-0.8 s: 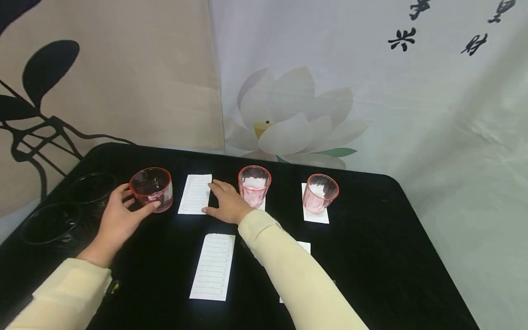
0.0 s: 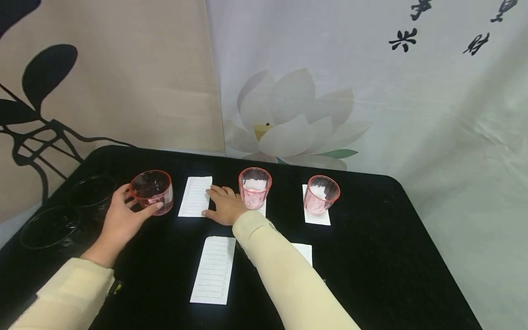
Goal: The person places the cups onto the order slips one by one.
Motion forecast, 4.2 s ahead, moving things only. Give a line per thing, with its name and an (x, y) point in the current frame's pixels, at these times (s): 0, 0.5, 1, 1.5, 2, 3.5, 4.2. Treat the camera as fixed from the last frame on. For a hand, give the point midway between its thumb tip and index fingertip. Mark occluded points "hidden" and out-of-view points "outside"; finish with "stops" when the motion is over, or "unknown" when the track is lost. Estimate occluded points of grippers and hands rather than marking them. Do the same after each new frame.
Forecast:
pink translucent cup: (153, 192) (154, 192) (153, 192) (153, 192) (154, 192) (180, 175) (188, 180)
left hand: (139, 192) (141, 190) (141, 190) (142, 190) (141, 189) (168, 174) (175, 177)

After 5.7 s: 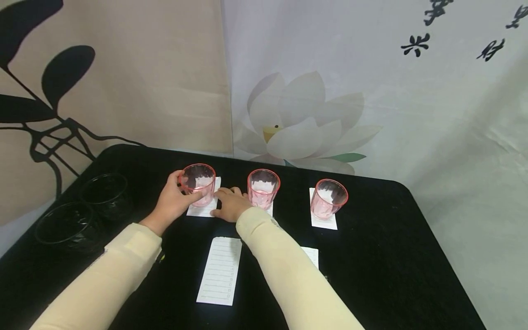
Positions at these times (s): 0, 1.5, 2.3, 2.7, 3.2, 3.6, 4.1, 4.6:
left hand: (188, 182) (169, 191) (140, 196) (110, 198) (42, 209) (25, 218) (42, 225) (50, 225)
right hand: (208, 202) (227, 207) (269, 222) (278, 232) (288, 241) (296, 248) (306, 258) (310, 269)

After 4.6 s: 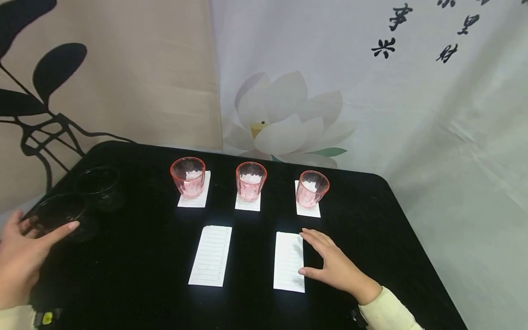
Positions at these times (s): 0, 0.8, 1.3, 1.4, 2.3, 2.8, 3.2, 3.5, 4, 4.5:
gray translucent cup: (66, 218) (69, 217) (65, 217) (61, 216) (63, 204) (107, 196) (168, 197) (192, 201) (235, 214) (261, 229)
left hand: (41, 217) (54, 216) (50, 216) (44, 217) (52, 206) (91, 195) (151, 195) (177, 198) (225, 213) (253, 228)
right hand: (295, 252) (293, 264) stops

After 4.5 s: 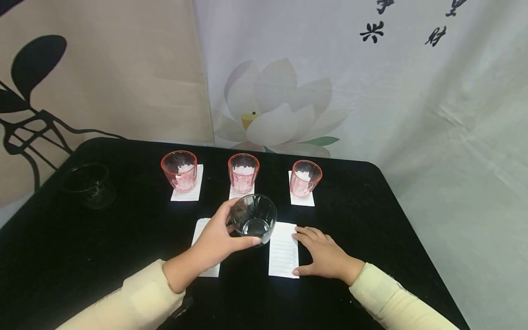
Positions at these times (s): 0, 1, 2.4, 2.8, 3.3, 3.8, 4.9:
gray translucent cup: (253, 218) (286, 226) (291, 232) (291, 233) (291, 233) stops
left hand: (246, 218) (277, 225) (283, 232) (283, 232) (283, 233) (275, 230) (204, 198)
right hand: (288, 253) (288, 250) (287, 250) (287, 250) (288, 250) (301, 240) (311, 207)

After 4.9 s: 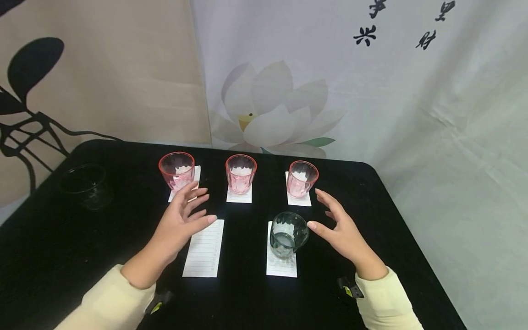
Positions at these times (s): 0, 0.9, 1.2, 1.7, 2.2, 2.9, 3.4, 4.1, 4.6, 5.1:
left hand: (202, 198) (118, 181) (93, 181) (63, 182) (52, 183) (60, 185) (65, 186) (75, 181) unknown
right hand: (308, 206) (268, 206) (250, 211) (228, 224) (211, 231) (202, 239) (203, 240) (206, 247) (209, 249) (210, 250)

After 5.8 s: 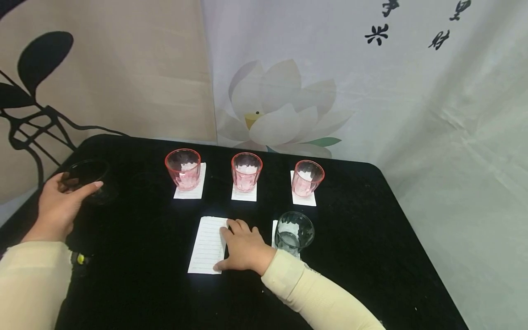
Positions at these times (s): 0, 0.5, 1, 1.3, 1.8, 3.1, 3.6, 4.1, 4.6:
gray translucent cup: (91, 181) (97, 175) (108, 172) (116, 171) (134, 176) (178, 201) (190, 210) (200, 217) (205, 225)
left hand: (77, 176) (83, 169) (96, 165) (107, 164) (123, 168) (167, 195) (179, 205) (190, 214) (195, 220)

